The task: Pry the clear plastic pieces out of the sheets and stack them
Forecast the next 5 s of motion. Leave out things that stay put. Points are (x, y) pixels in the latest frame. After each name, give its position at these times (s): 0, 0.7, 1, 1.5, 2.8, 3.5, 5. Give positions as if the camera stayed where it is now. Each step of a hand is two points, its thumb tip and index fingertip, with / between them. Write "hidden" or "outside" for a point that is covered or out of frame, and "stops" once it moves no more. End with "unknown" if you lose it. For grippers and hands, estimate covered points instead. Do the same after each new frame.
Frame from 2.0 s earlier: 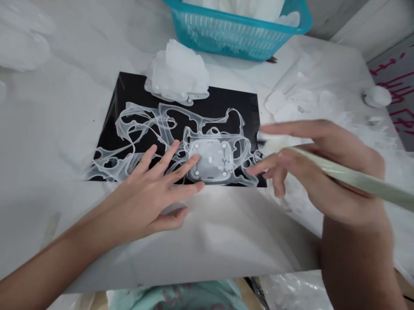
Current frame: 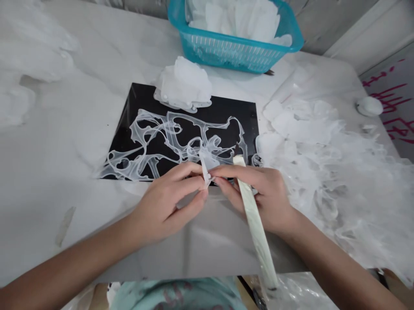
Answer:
pale green flat prying tool: (255, 222) (348, 144) (356, 143) (310, 197) (390, 144) (311, 212) outside
clear rounded plastic piece: (207, 164) (312, 128) (311, 130) (224, 182) (350, 128) (219, 182) hidden
left hand: (202, 191)/(205, 203) (194, 208)/(182, 218) (192, 219)/(183, 229) (206, 194)/(206, 173) (207, 223)/(195, 232) (203, 190)/(197, 202) unknown
right hand: (221, 181)/(212, 178) (328, 114)/(322, 118) (326, 115)/(320, 121) (238, 163)/(233, 170) (283, 107)/(270, 126) (236, 173)/(230, 170) (369, 148)/(394, 111)

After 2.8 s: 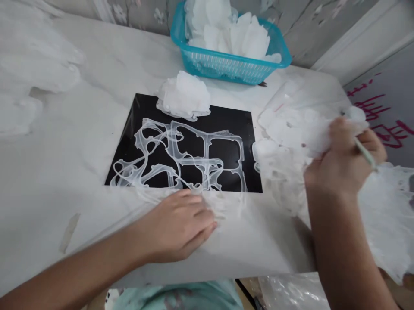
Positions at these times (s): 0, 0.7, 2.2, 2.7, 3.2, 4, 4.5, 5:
pale green flat prying tool: (364, 151) (304, 211) outside hidden hidden (242, 148) hidden hidden
clear rounded plastic piece: (333, 136) (222, 186) hidden hidden hidden hidden hidden hidden
left hand: (210, 226)/(199, 234) (206, 194)/(200, 205) unknown
right hand: (276, 118)/(266, 133) (236, 177)/(231, 174) (354, 152)/(372, 120) (256, 150)/(256, 136) (218, 150)/(213, 145) (231, 140)/(223, 134) (183, 113)/(179, 91) (168, 112)/(169, 85)

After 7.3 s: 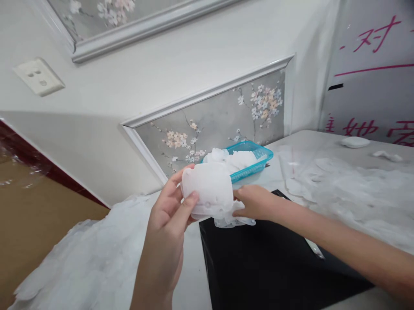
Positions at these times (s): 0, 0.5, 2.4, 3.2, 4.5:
left hand: (202, 188)/(192, 167) (203, 190)/(187, 165) (200, 188)/(191, 170) (208, 184)/(190, 169) (214, 185)/(212, 179)
right hand: (235, 211)/(235, 205) (248, 206)/(244, 209) unknown

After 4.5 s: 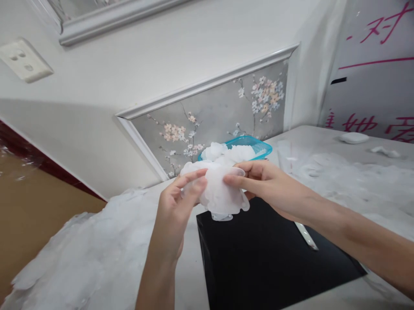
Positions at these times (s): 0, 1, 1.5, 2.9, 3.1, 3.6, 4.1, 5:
stack of clear plastic pieces: (212, 184) (195, 182) (190, 182) (224, 183) (225, 183) (225, 183) (220, 184) (213, 185)
clear rounded plastic piece: hidden hidden (226, 176) (233, 159) (248, 143) (251, 135) (248, 143) (228, 158)
left hand: (211, 178)/(209, 172) (196, 180)/(174, 161) (191, 180)/(170, 163) (224, 184)/(224, 177) (221, 185)/(220, 178) (219, 186)/(219, 181) (215, 185)/(216, 176) (203, 185)/(206, 177)
right hand: (224, 180)/(228, 189) (224, 201)/(222, 202) (230, 167)/(231, 172) (246, 147)/(247, 154) (260, 134)/(262, 141) (270, 130)/(269, 136) (266, 140)/(272, 146) (246, 164)/(250, 167)

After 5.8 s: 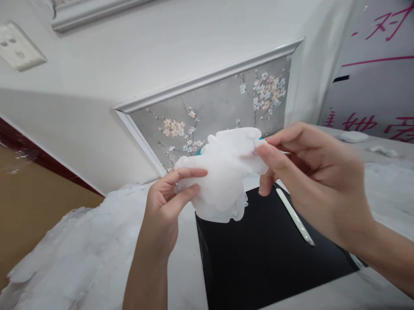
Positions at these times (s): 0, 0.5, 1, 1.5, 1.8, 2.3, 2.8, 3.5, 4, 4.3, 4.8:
stack of clear plastic pieces: (212, 183) (212, 183) (208, 183) (208, 184) (208, 184) (200, 183) (204, 180) (199, 176) (194, 174) (193, 176) (213, 182)
clear rounded plastic piece: (236, 151) (219, 176) hidden hidden hidden hidden hidden hidden hidden hidden hidden
clear rounded plastic piece: hidden hidden hidden hidden hidden (230, 147) (207, 178) hidden hidden hidden hidden
clear rounded plastic piece: hidden hidden hidden hidden hidden hidden hidden hidden (228, 189) (229, 168) (229, 179)
left hand: (202, 183)/(204, 176) (198, 178)/(204, 175) (208, 181)/(196, 166) (204, 179)/(195, 164) (203, 178)/(194, 165) (197, 178)/(191, 167) (186, 164)/(198, 161) (200, 175)/(193, 165) (192, 173)/(188, 168) (190, 173)/(190, 170) (203, 176)/(208, 175)
right hand: (261, 150)/(269, 158) (241, 175)/(240, 179) (238, 172)/(236, 178) (227, 195)/(235, 197) (231, 183)/(235, 192) (245, 143)/(245, 151) (222, 195)/(213, 188) (231, 172)/(232, 157) (236, 181)/(235, 185) (234, 162)/(239, 166) (235, 166)/(238, 171)

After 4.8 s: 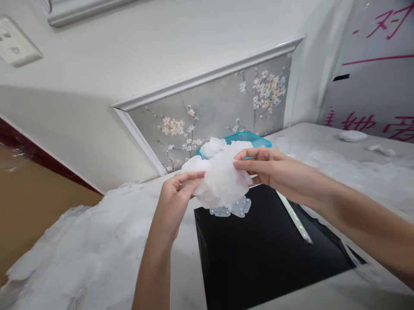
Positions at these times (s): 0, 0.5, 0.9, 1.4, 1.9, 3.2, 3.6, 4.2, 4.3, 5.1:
stack of clear plastic pieces: (212, 181) (210, 185) (208, 183) (204, 181) (210, 177) (217, 183) (215, 183) (179, 175) (178, 175) (224, 182)
clear rounded plastic piece: (240, 207) (240, 207) (236, 205) (230, 188) (215, 175) hidden hidden hidden hidden hidden
clear rounded plastic piece: (220, 210) (220, 210) (220, 210) (220, 210) (220, 210) hidden hidden (218, 178) (218, 179) (228, 179)
left hand: (202, 174)/(207, 173) (210, 183)/(199, 169) (207, 181)/(209, 172) (203, 180)/(204, 170) (220, 181)/(217, 175) (217, 180)/(214, 173) (211, 179)/(210, 165) (179, 175)/(178, 171) (178, 175)/(178, 170) (211, 172)/(213, 172)
right hand: (234, 164)/(237, 169) (229, 186)/(234, 187) (237, 216)/(236, 201) (237, 181)/(238, 186) (223, 188)/(218, 187) (233, 165)/(233, 172) unknown

